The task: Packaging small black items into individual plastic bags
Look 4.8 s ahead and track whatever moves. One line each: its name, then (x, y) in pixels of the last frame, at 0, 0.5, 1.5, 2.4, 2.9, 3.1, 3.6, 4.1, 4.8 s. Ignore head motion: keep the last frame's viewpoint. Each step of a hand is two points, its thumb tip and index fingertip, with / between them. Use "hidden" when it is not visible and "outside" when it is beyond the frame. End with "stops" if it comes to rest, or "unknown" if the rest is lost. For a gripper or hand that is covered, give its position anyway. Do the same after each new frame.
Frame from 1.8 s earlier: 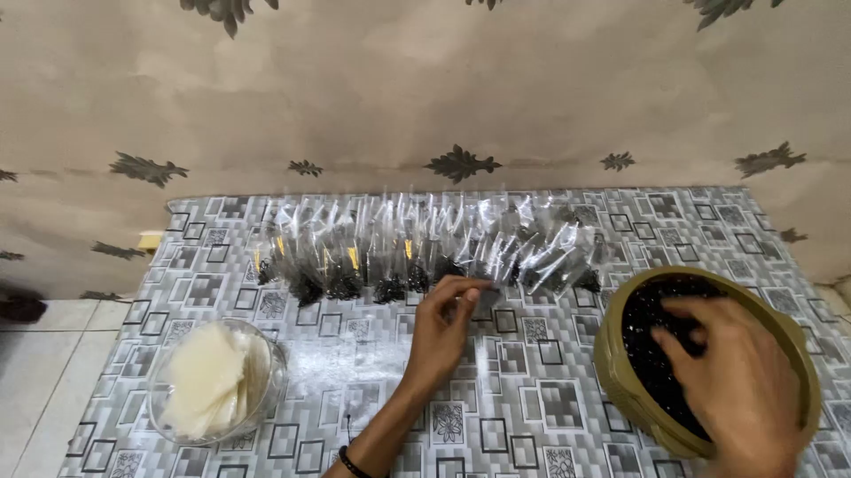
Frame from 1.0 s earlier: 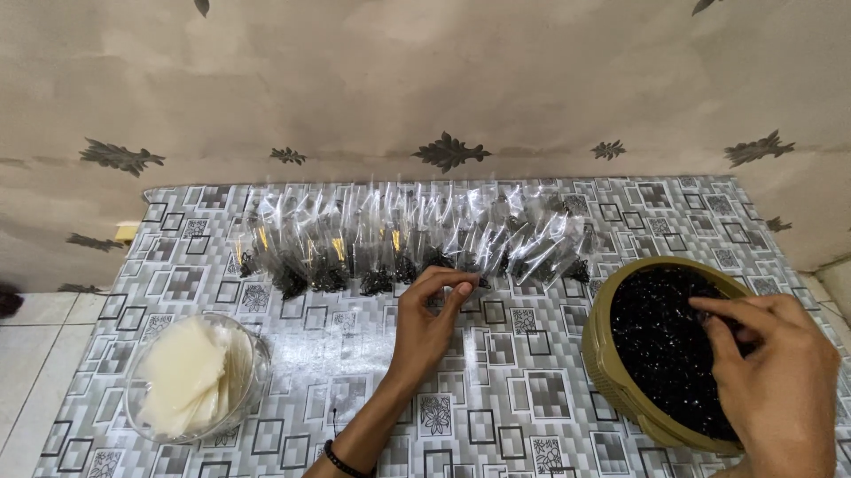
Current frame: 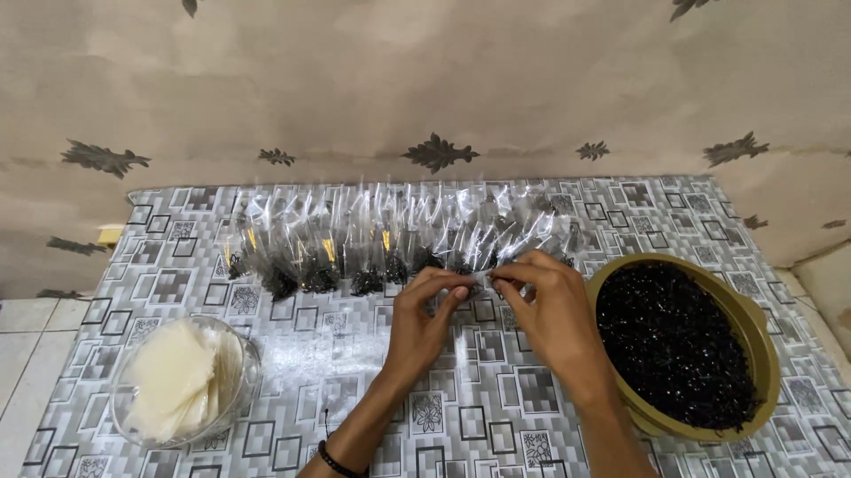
small clear plastic bag: (481, 291) (483, 284) (474, 287) (475, 290) (475, 290) (471, 289) (464, 284) (467, 288) (460, 283)
pinch of small black items: (489, 278) (486, 274) (474, 282) (469, 284) (464, 284) (462, 282) (456, 277) (454, 276) (448, 273)
left hand: (466, 289)/(475, 283) (457, 283)/(470, 279) (460, 287)/(477, 270) (473, 298)/(482, 274) (467, 290)/(477, 273) (462, 287)/(476, 272) (453, 283)/(460, 265) (450, 278)/(462, 269) (451, 279)/(465, 271)
right hand: (502, 286)/(492, 275) (520, 262)/(498, 258) (527, 254)/(490, 287) (519, 266)/(479, 280) (499, 266)/(458, 287) (514, 266)/(474, 263) (515, 263)/(475, 282) (497, 271)/(457, 281) (523, 273)/(475, 289)

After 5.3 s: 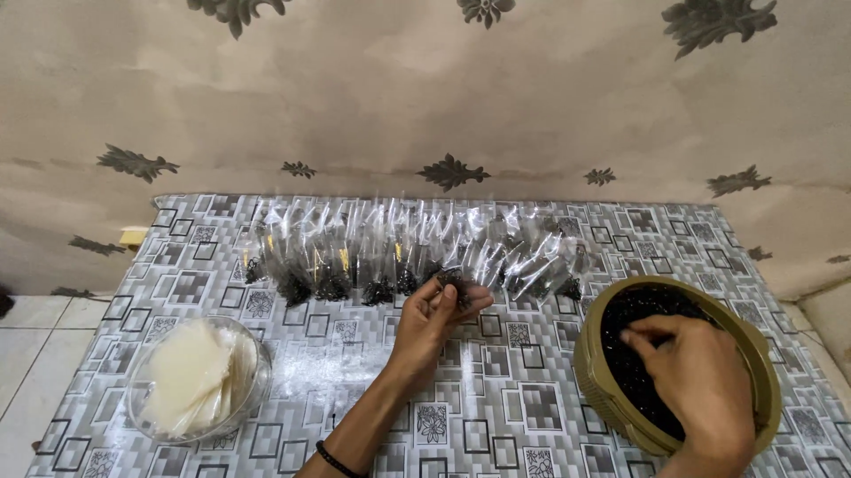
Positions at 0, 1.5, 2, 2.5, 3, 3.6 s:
small clear plastic bag: (464, 289) (484, 301) (486, 300) (482, 299) (447, 276) (416, 257)
pinch of small black items: (452, 280) (473, 297) (477, 298) (473, 294) (442, 274) (415, 257)
left hand: (453, 288)/(469, 286) (474, 298)/(488, 297) (473, 299)/(488, 294) (476, 302)/(488, 295) (434, 277)/(452, 267) (411, 266)/(419, 253)
right hand: (626, 335)/(629, 331) (539, 291)/(522, 276) (543, 284)/(531, 273) (513, 291)/(481, 311) (488, 336)/(501, 309) (487, 407)/(461, 396)

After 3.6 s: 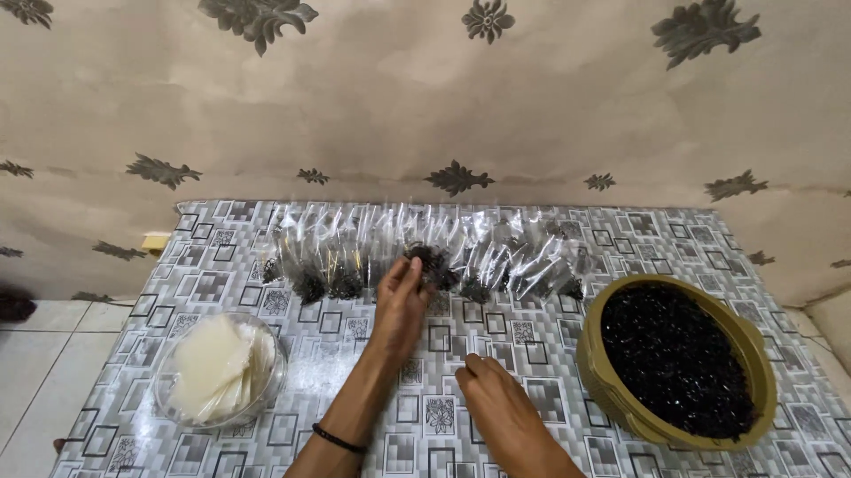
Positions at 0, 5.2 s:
left hand: (418, 266)/(425, 254) (368, 315)/(370, 289)

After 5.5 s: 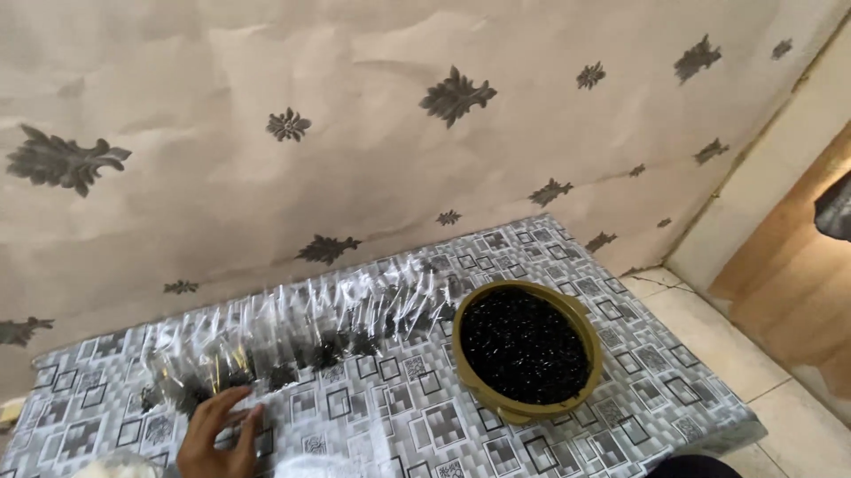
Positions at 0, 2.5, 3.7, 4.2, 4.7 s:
small clear plastic bag: (262, 418) (259, 402) (286, 356) (308, 345) (314, 343)
left hand: (258, 403)/(251, 391) (252, 400)/(255, 385) (273, 353)/(278, 339) (310, 340)/(298, 335) (315, 347)/(299, 334)

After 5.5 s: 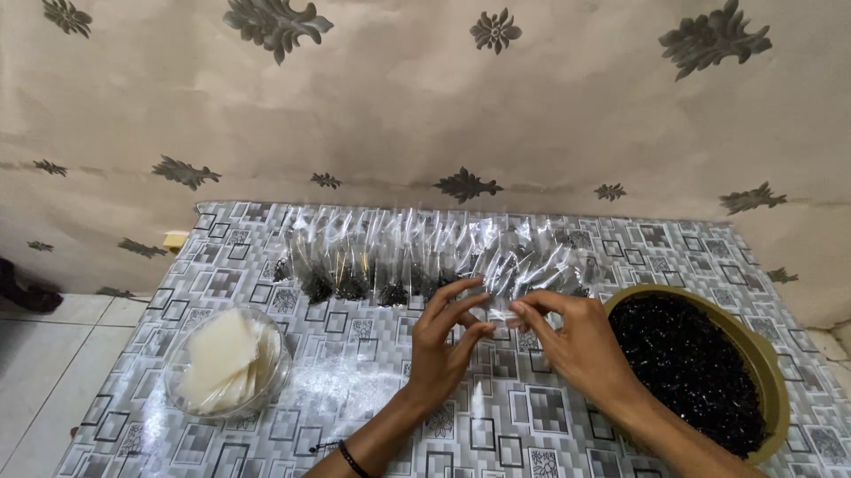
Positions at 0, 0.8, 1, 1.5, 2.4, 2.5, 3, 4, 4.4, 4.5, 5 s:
small clear plastic bag: (500, 316) (502, 313) (501, 309) (459, 287) (457, 283) (458, 283) (476, 279) (475, 278) (479, 288) stops
left hand: (492, 323)/(488, 296) (486, 314)/(492, 295) (485, 311)/(492, 292) (449, 282)/(456, 268) (446, 282)/(451, 264) (446, 283)/(453, 263) (457, 292)/(454, 260) (472, 291)/(478, 270) (465, 292)/(475, 279) (469, 294)/(481, 285) (481, 304)/(486, 283)
right hand: (513, 312)/(507, 308) (519, 320)/(519, 317) (511, 331)/(519, 292) (470, 284)/(477, 281) (469, 287)/(463, 282) (462, 296)/(451, 288) (465, 297)/(458, 278) (479, 290)/(469, 301) (470, 298)/(480, 304) (473, 297)/(491, 308) (461, 310)/(460, 298)

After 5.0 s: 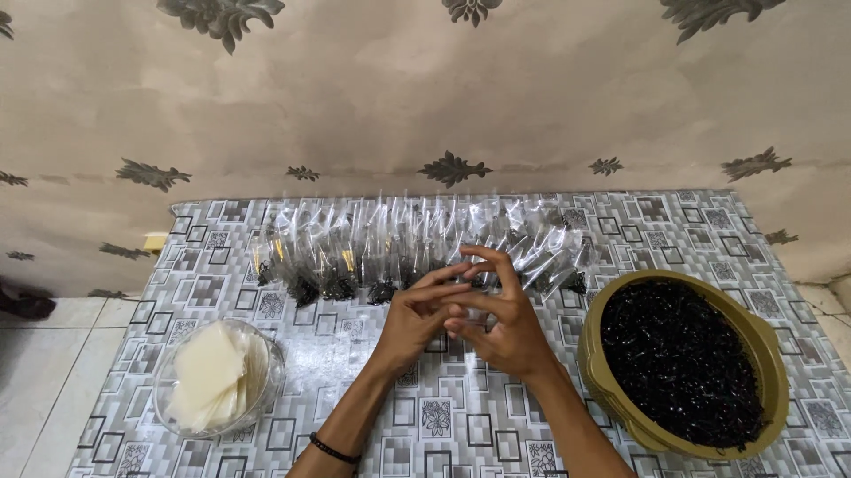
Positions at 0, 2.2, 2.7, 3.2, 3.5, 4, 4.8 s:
small clear plastic bag: (463, 292) (463, 284) (470, 285) (457, 305) (452, 365) (441, 391) (456, 395)
pinch of small black items: hidden hidden hidden hidden hidden (706, 359) (744, 367)
left hand: (468, 307)/(473, 283) (461, 304)/(460, 294) (462, 298)/(463, 287) (452, 303)/(452, 295) (447, 360)/(449, 347) (437, 381)/(439, 370) (456, 390)/(456, 379)

